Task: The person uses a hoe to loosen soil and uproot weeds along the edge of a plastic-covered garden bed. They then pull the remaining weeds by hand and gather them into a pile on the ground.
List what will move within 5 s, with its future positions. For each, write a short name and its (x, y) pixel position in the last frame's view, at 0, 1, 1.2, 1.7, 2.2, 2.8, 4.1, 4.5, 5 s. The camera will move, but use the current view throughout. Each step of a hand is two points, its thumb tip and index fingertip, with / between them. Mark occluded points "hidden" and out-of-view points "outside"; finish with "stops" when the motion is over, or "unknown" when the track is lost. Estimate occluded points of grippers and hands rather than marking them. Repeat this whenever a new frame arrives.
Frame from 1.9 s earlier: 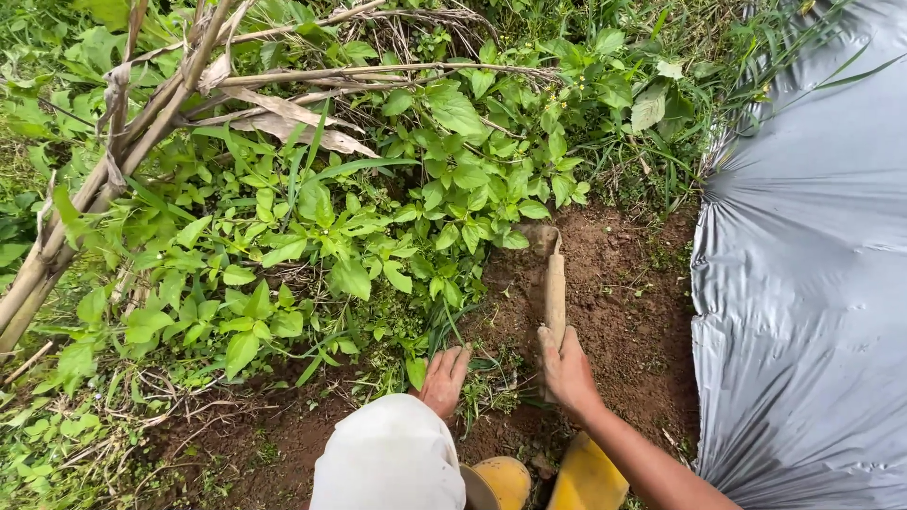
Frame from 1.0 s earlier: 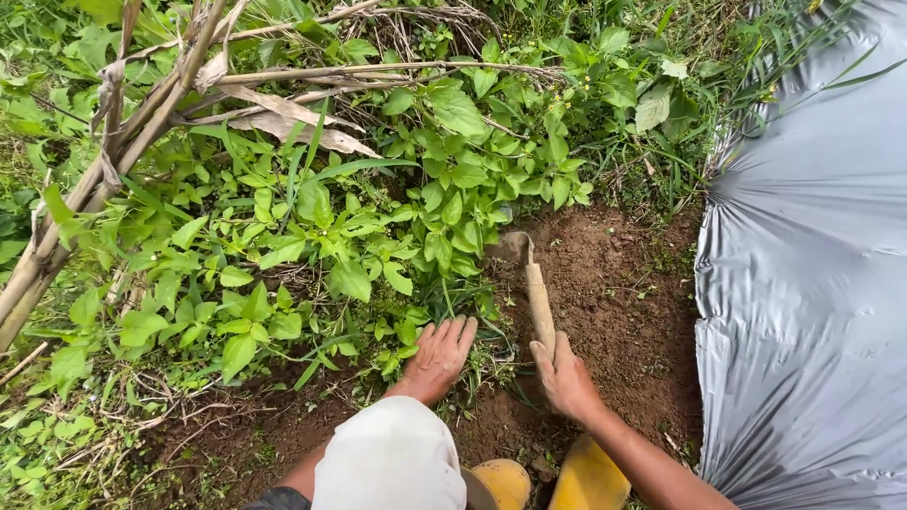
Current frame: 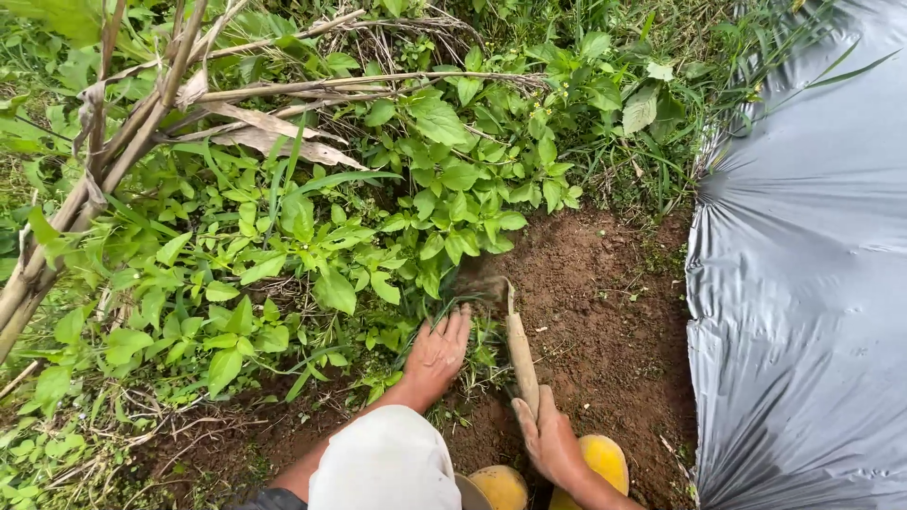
small hoe with wooden handle: (519, 347) (541, 317) (546, 314) (535, 339) (530, 351) (533, 326) (501, 441) (520, 454) (527, 446)
bunch of uprooted weeds with long grass blades: (469, 344) (469, 370) (469, 370) (466, 371) (452, 365) (429, 384) (468, 371) (489, 371) (513, 364)
left hand: (442, 362)/(469, 308) (442, 385)/(472, 343) (444, 387)/(471, 345) (445, 387)/(471, 348) (434, 400)/(471, 351) (461, 460)/(466, 419) (467, 400)/(432, 381) (484, 401)/(458, 375) (510, 397)/(482, 368)
right hand: (534, 402)/(523, 417) (536, 370)/(539, 377) (537, 370)/(539, 377) (541, 390)/(542, 391) (527, 404)/(528, 408) (537, 385)/(553, 391) (486, 492)/(497, 492) (494, 506)/(497, 504) (498, 496)/(505, 498)

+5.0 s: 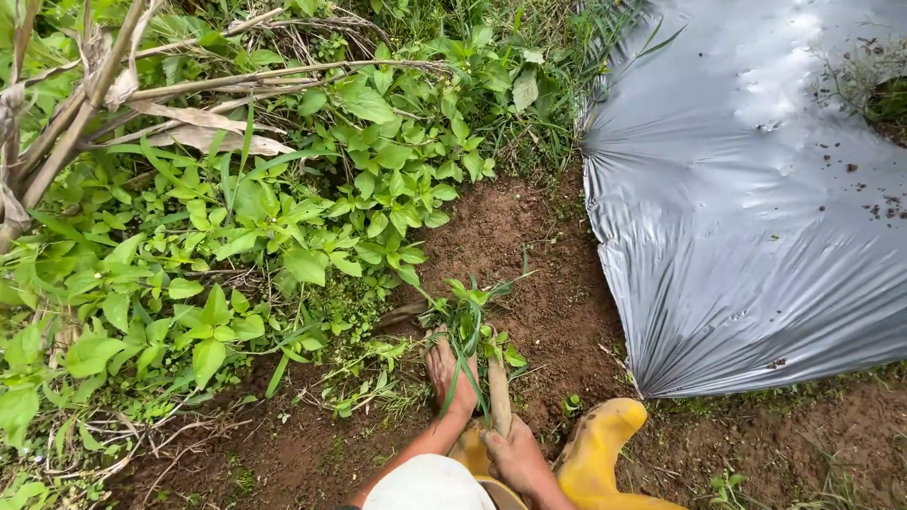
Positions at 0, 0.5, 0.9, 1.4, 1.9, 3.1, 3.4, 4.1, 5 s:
small hoe with wooden handle: (497, 382) (500, 384) (560, 387) outside outside outside outside outside outside
bunch of uprooted weeds with long grass blades: (468, 319) (472, 316) (534, 317) (874, 423) outside outside outside outside outside
left hand: (471, 351)/(440, 335) (470, 345)/(448, 338) (523, 343)/(499, 318) (805, 438)/(826, 387) outside outside outside outside outside
right hand: (483, 432)/(489, 432) (488, 434)/(490, 433) (537, 435)/(543, 433) outside outside outside outside outside outside

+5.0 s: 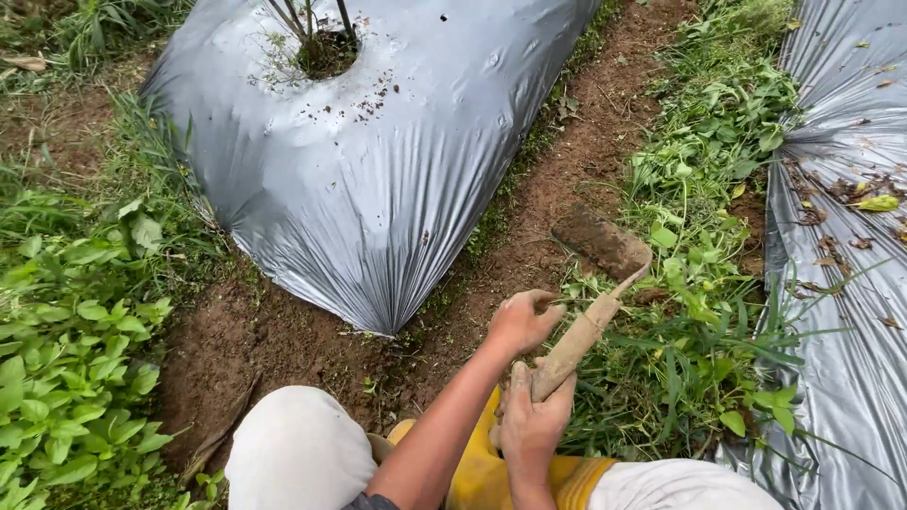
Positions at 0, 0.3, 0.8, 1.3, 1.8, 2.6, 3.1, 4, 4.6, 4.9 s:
small hoe with wooden handle: (584, 330) (486, 330) (434, 353) (372, 360) (201, 394) (82, 392) (199, 389) stops
left hand: (566, 307)/(554, 298) (458, 312)/(455, 307) (398, 372)/(396, 365) (324, 392)/(320, 375) (150, 409)/(158, 398) (28, 468)/(36, 443) outside/(101, 509) outside outside outside
right hand: (523, 369)/(535, 368) (454, 377)/(463, 378) (414, 404)/(422, 406) (351, 416)/(369, 414) (199, 466)/(230, 434) (97, 409)/(138, 386) (176, 450)/(207, 432) (164, 499)/(193, 476) outside/(230, 508) outside

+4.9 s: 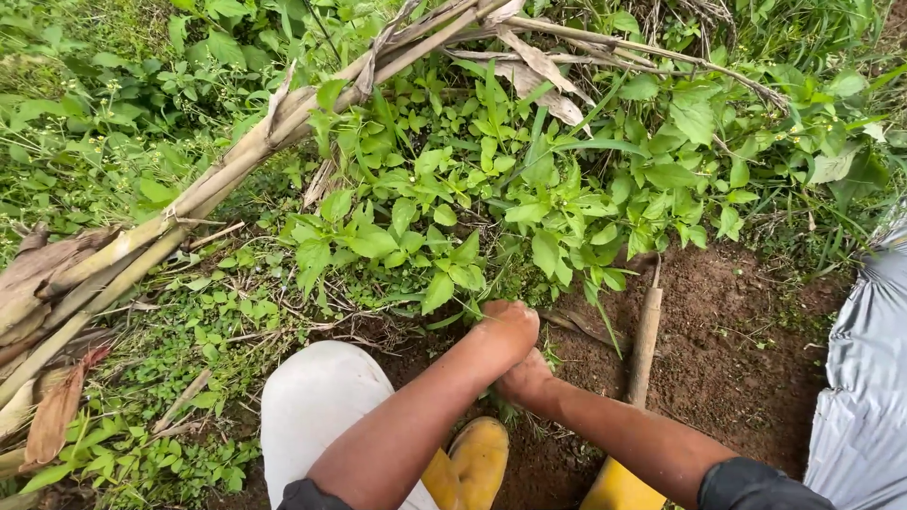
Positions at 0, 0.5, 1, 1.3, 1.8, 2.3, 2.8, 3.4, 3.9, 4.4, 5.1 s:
small tuft of thin-leaved weeds: (522, 404) (526, 396) (492, 408) (559, 419) (593, 377) stops
left hand: (523, 339)/(518, 326) (520, 320)/(524, 314) (518, 316)/(521, 321) (518, 303)/(526, 310) (520, 303)/(519, 304) (466, 354)/(472, 353) (499, 370)/(503, 351) (523, 351)/(531, 343) (526, 329)/(520, 317) (550, 346)/(529, 315) (566, 369)/(551, 352)
right hand: (492, 382)/(519, 382) (515, 355)/(522, 350) (472, 365)/(487, 372) (535, 372)/(544, 377) (491, 379)/(504, 380) (492, 338)/(502, 312) (559, 343)/(554, 330) (517, 307)/(529, 296) (558, 303)/(559, 304) (557, 281)/(575, 305) (551, 333)/(567, 333)

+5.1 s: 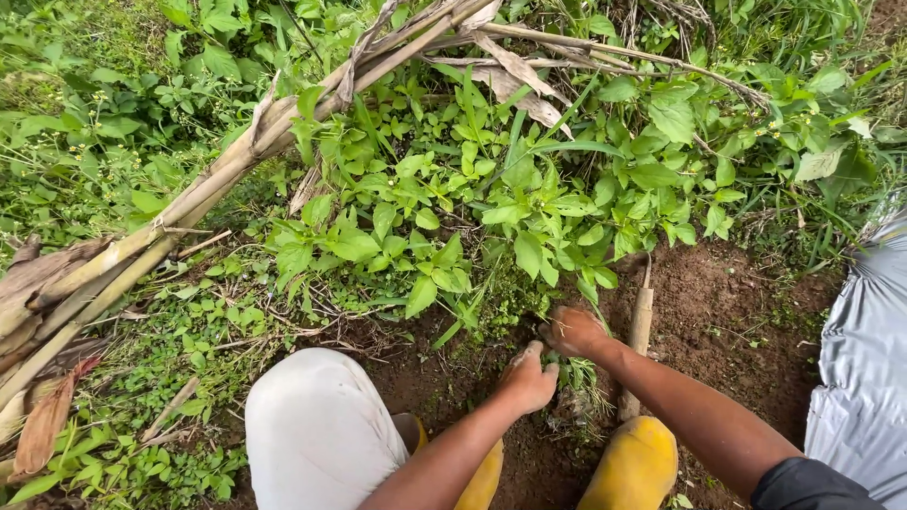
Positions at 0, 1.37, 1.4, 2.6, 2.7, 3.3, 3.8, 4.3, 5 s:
left hand: (556, 367)/(542, 351) (520, 328)/(508, 328) (520, 329)/(508, 328) (506, 347)/(488, 332) (504, 344)/(488, 331) (511, 310)/(507, 298) (529, 305)/(529, 273) (515, 273)/(502, 237) (519, 277)/(513, 237)
right hand: (543, 333)/(559, 333) (580, 317)/(546, 312) (573, 320)/(546, 310) (512, 327)/(513, 306) (500, 320)/(505, 295) (501, 256)/(535, 246) (558, 294)/(565, 299) (540, 246)/(527, 228) (531, 244)/(533, 241)

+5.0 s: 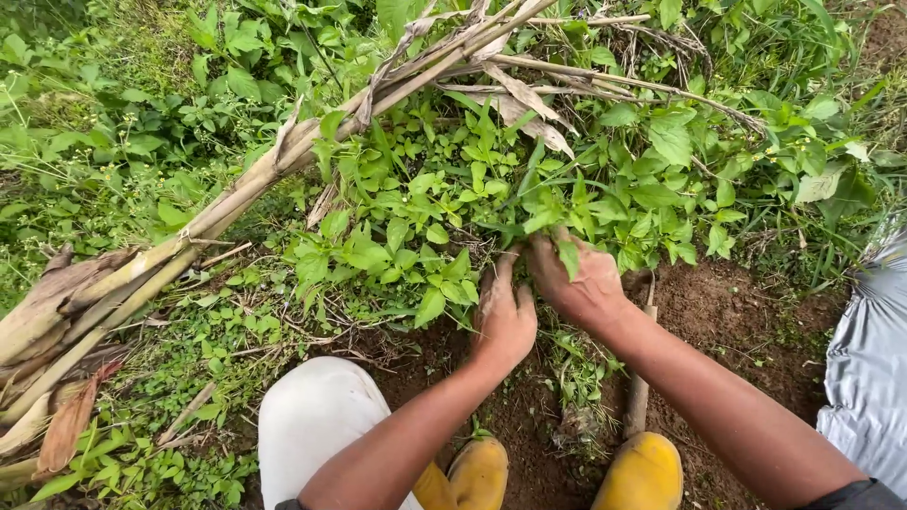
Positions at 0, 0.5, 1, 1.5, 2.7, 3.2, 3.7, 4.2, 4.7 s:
left hand: (523, 292)/(518, 253) (521, 310)/(528, 268) (541, 310)/(524, 273) (511, 292)/(507, 279) (530, 309)/(532, 297) (534, 319)/(502, 288) (571, 357)/(553, 324) (512, 354)/(530, 316) (513, 355)/(531, 321)
right hand: (535, 260)/(537, 257) (521, 287)/(549, 301) (538, 270)/(544, 259) (526, 282)/(532, 296) (506, 265)/(510, 269) (522, 267)/(509, 275) (572, 373)/(572, 366) (555, 303)/(534, 272) (552, 322)/(552, 321)

